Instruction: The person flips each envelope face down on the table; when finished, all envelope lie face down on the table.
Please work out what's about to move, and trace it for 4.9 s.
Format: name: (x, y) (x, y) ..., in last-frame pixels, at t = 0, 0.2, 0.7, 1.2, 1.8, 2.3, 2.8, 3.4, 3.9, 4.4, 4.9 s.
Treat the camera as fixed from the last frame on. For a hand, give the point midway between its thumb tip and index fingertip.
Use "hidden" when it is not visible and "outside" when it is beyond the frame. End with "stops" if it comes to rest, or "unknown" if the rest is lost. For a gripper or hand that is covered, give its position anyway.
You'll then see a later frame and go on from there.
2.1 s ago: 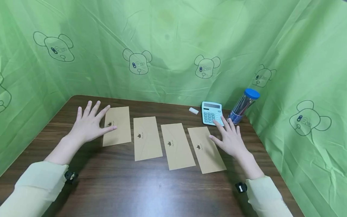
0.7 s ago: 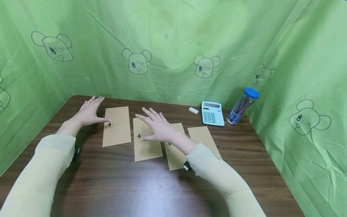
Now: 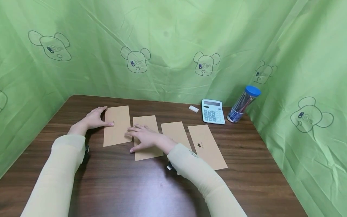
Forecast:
left hand: (107, 115) (107, 115) (107, 116) (104, 115) (104, 115) (104, 112) (104, 106) (109, 101) (114, 107) (115, 114) (117, 117)
right hand: (125, 143) (126, 144) (129, 145) (130, 145) (125, 144) (117, 141) (115, 136) (117, 134) (123, 139) (127, 142) (127, 144)

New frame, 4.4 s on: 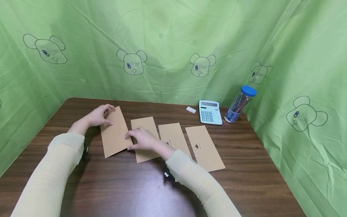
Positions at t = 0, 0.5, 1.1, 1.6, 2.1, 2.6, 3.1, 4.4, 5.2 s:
left hand: (112, 116) (114, 119) (114, 121) (114, 121) (119, 118) (136, 122) (136, 123) (130, 122) (133, 114)
right hand: (124, 145) (124, 146) (132, 142) (149, 144) (150, 145) (150, 145) (150, 145) (143, 145) (140, 140)

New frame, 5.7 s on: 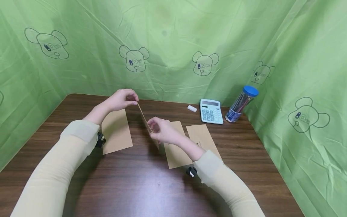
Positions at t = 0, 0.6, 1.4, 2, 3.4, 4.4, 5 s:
brown paper envelope: (148, 127) (148, 123) (146, 130) (147, 134) stops
left hand: (135, 102) (138, 98) (135, 109) (138, 119) (140, 125) (143, 123) (161, 125)
right hand: (147, 130) (157, 127) (156, 134) (156, 140) (176, 143) (182, 149) (183, 149)

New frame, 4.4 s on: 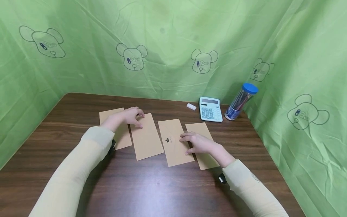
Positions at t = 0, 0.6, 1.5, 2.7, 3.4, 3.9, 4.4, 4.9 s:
brown paper envelope: (175, 142) (175, 142) (176, 142) (178, 141) (180, 136) (180, 132) (183, 133) (182, 135)
left hand: (142, 122) (160, 123) (163, 125) (162, 121) (165, 114) (170, 106) (168, 114) (167, 116)
right hand: (182, 148) (182, 148) (182, 148) (179, 145) (176, 138) (186, 133) (193, 134) (191, 137)

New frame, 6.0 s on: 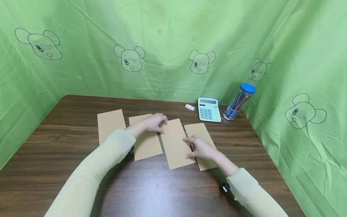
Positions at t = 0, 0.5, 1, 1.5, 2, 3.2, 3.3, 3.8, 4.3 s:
left hand: (164, 129) (164, 130) (165, 130) (164, 130) (165, 129) (191, 132) stops
right hand: (184, 149) (184, 150) (200, 147) (211, 149) stops

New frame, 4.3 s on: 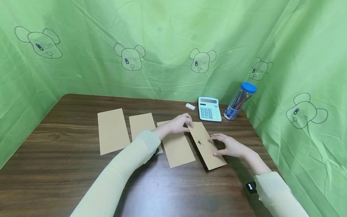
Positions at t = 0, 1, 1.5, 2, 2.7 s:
left hand: (190, 130) (196, 120) (197, 116) (191, 122) (189, 133)
right hand: (211, 147) (206, 137) (213, 134) (215, 138) (212, 142)

